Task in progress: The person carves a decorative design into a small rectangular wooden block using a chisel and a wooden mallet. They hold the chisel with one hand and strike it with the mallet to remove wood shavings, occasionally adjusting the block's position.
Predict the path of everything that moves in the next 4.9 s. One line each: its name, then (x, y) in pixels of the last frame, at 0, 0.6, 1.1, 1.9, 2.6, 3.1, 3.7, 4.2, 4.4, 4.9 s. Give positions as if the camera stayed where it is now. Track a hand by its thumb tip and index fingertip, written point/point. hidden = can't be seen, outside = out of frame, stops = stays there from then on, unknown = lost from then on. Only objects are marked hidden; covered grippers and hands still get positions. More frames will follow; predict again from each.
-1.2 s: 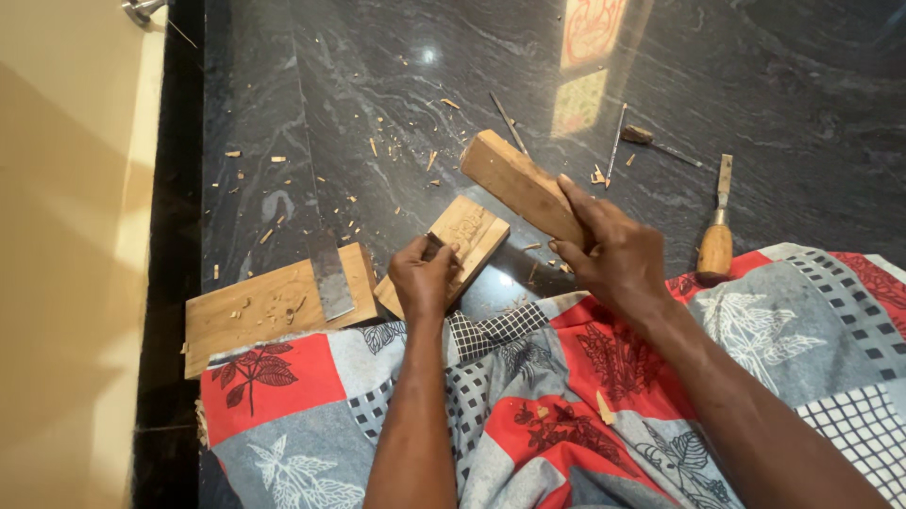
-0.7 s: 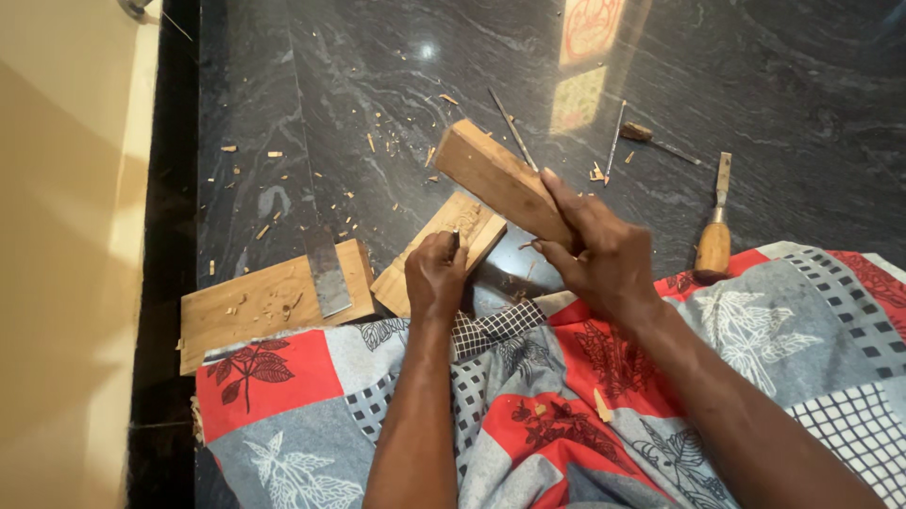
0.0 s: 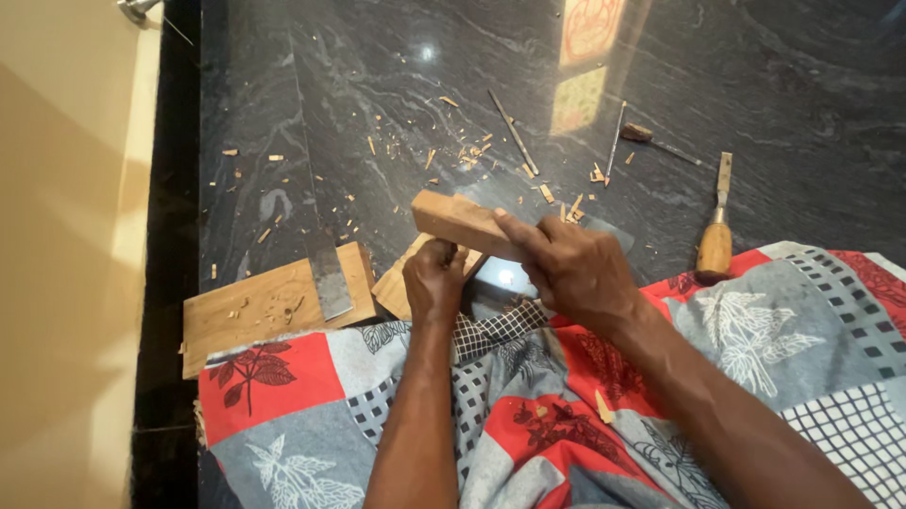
wooden block mallet: (481, 229) (548, 159) (552, 157) (508, 205) (489, 217) (526, 216) (548, 246) stops
small metal carving chisel: (452, 254) (423, 243) (431, 247) (410, 251) (444, 257) (406, 235) (382, 200) (378, 212) stops
left hand: (466, 252)/(457, 255) (433, 240)/(430, 240) (450, 247)/(450, 249) (420, 245)/(419, 241) (457, 256)/(452, 250) (413, 234)/(411, 231) (383, 190)/(386, 192) (380, 207)/(378, 208) (374, 203)/(376, 211) (374, 202)/(377, 214)
right hand: (524, 262)/(504, 210) (561, 226)/(601, 151) (566, 231)/(585, 188) (555, 254)/(557, 199) (537, 262)/(535, 207) (551, 263)/(563, 211) (549, 288)/(560, 258) (541, 291)/(564, 250) stops

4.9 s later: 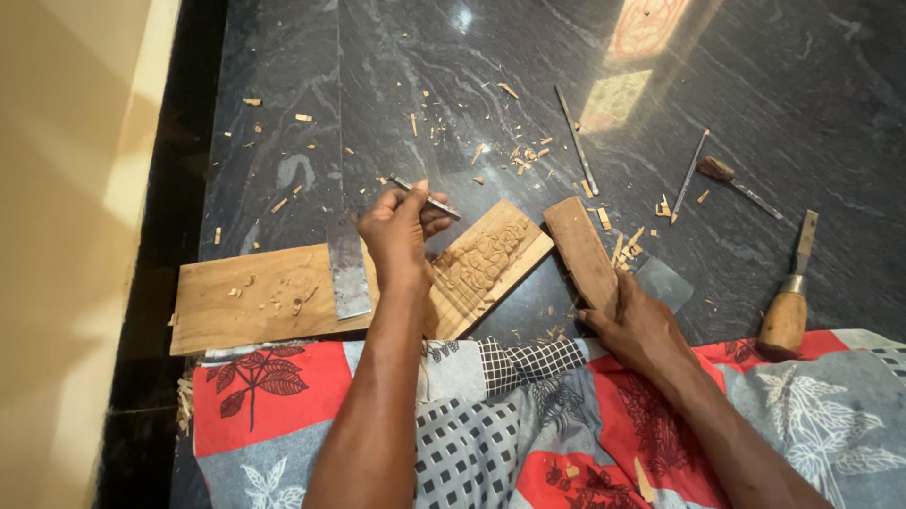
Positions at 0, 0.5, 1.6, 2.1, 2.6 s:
wooden block mallet: (583, 257) (594, 256) (609, 255) (611, 259) (591, 264)
small metal carving chisel: (425, 197) (406, 188) (398, 146) (411, 168) (430, 194)
left hand: (421, 183)/(423, 198) (399, 175)/(408, 184) (407, 158)/(405, 170) (407, 185)/(411, 183) (422, 198)/(424, 204)
right hand: (584, 314)/(620, 271) (588, 311)/(634, 263) (588, 302)/(638, 258) (606, 294)/(645, 268) (777, 288)/(812, 292)

